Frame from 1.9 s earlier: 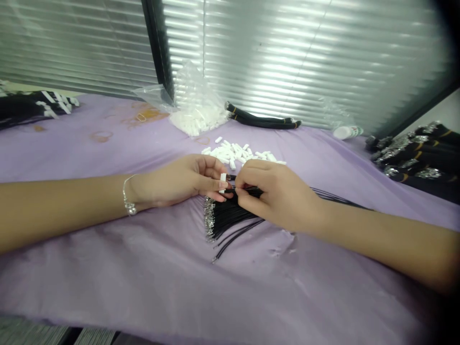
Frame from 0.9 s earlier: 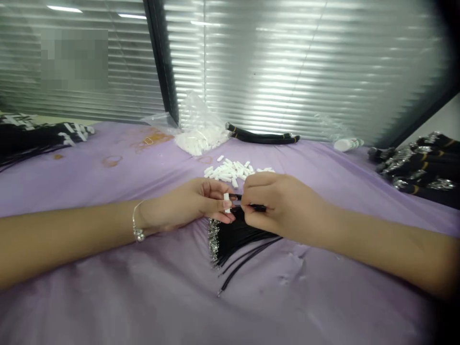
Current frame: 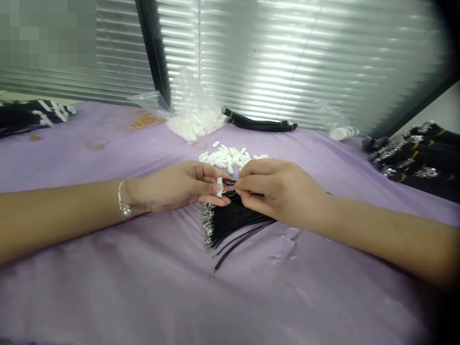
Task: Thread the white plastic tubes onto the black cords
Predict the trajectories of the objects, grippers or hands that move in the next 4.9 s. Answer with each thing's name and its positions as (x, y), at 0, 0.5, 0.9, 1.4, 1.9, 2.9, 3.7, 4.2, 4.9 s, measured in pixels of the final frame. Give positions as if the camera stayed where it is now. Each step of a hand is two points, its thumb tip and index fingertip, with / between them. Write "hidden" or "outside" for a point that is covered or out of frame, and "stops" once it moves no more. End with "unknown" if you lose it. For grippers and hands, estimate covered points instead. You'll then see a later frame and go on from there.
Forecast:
small bunch of black cords: (231, 188) (229, 186) (227, 184) (286, 185) (227, 185) (234, 186) stops
left hand: (227, 195)/(236, 186) (226, 192)/(236, 186) (227, 188)/(239, 180) (226, 187)/(236, 180) (225, 186)/(235, 180) (227, 192)/(237, 183) stops
right hand: (244, 194)/(241, 197) (233, 196)/(235, 200) (232, 204)/(230, 205) (235, 210)/(233, 215) (234, 207)/(231, 211) (246, 188)/(249, 192) (244, 187)/(244, 191) (244, 185)/(243, 191) (241, 187)/(249, 193)

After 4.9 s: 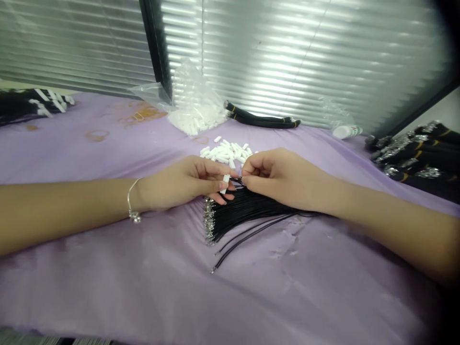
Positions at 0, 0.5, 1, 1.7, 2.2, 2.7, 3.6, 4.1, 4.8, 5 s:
small bunch of black cords: (237, 182) (237, 182) (236, 182) (260, 180) (235, 180) (236, 181) (237, 182) (299, 187) (277, 186) (278, 184)
left hand: (230, 187)/(247, 179) (231, 186)/(247, 179) (230, 187)/(247, 181) (229, 186)/(246, 178) (229, 185)/(245, 181) (231, 185)/(247, 177) (228, 180)/(239, 184) (232, 186)/(244, 187) (229, 176)/(236, 186) (228, 175)/(236, 185)
right hand: (244, 182)/(251, 189) (251, 184)/(254, 190) (245, 179)/(250, 188) (245, 183)/(247, 171) (248, 184)/(247, 184) (246, 180)/(243, 172) (244, 181)/(247, 185) (242, 184)/(244, 193) (231, 237)/(232, 240) (232, 234)/(232, 229)

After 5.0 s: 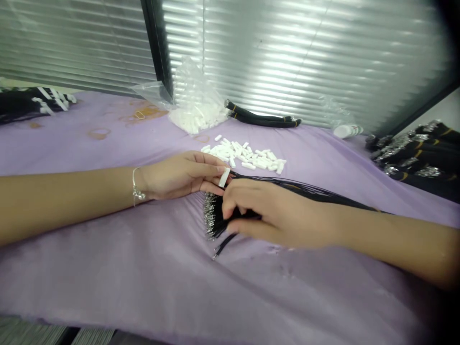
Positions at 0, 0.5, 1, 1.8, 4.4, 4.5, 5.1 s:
small bunch of black cords: (277, 181) (233, 174) (274, 182) (236, 178) hidden hidden (342, 171)
left hand: (228, 172)/(236, 182) (226, 171)/(235, 178) (226, 170)/(235, 177) (226, 171)/(236, 177) (227, 266)/(260, 229) (226, 249)/(255, 226) (224, 244)/(253, 230)
right hand: (231, 229)/(231, 224) (239, 210)/(239, 209) (242, 238)/(241, 243) (245, 174)/(248, 173) unknown

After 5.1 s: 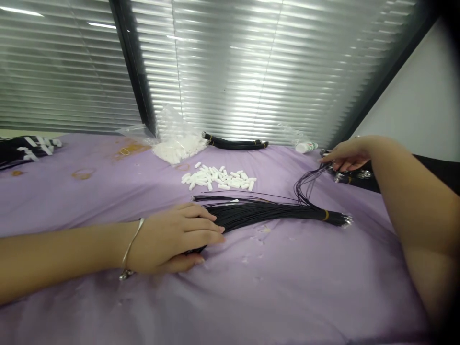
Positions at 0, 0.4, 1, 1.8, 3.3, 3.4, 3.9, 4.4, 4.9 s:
small bunch of black cords: (302, 182) (280, 188) stops
white plastic tube: (234, 201) (234, 201) (230, 202) (190, 176) (185, 187) (177, 188) (179, 193) stops
few thin black cords: (223, 198) (223, 198) (223, 198) (223, 198) (204, 201) (203, 202) (198, 204) stops
left hand: (201, 261)/(226, 245) (202, 251)/(224, 207) (198, 249)/(217, 243) (197, 182)/(196, 183) (189, 183)/(190, 189) (184, 184)/(187, 189) (186, 192)/(189, 195) stops
right hand: (322, 158)/(334, 164) (279, 157)/(271, 157) (240, 208)/(231, 204) (191, 185)/(200, 187) (204, 194)/(203, 197) (205, 191)/(203, 193) (200, 196)/(200, 199) (198, 196)/(201, 202) (198, 199)/(203, 204)

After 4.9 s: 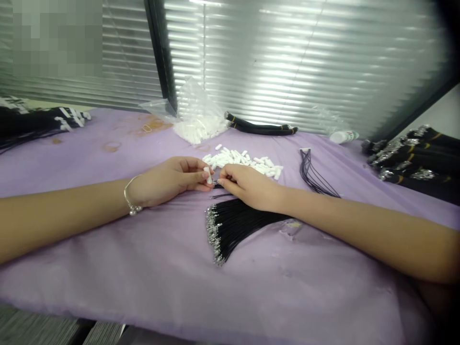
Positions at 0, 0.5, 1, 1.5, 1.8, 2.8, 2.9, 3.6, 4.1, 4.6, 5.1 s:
right hand: (222, 181)/(226, 188) (221, 182)/(226, 190) (221, 181)/(223, 188) (220, 181)/(222, 186) (221, 179)/(222, 184) (221, 180)/(221, 185) (221, 181)/(220, 185) (223, 187)/(221, 188) (220, 188)/(222, 191) stops

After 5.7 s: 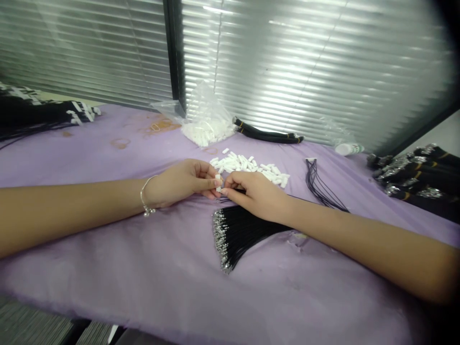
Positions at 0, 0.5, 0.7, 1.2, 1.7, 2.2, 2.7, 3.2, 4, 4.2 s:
right hand: (225, 192)/(227, 195) (229, 183)/(231, 190) (230, 183)/(230, 182) (229, 190)/(235, 197) (228, 191)/(233, 198) (227, 191)/(230, 198) (227, 190)/(229, 195) (229, 189)/(230, 195) (227, 189)/(226, 194) (229, 189)/(225, 191)

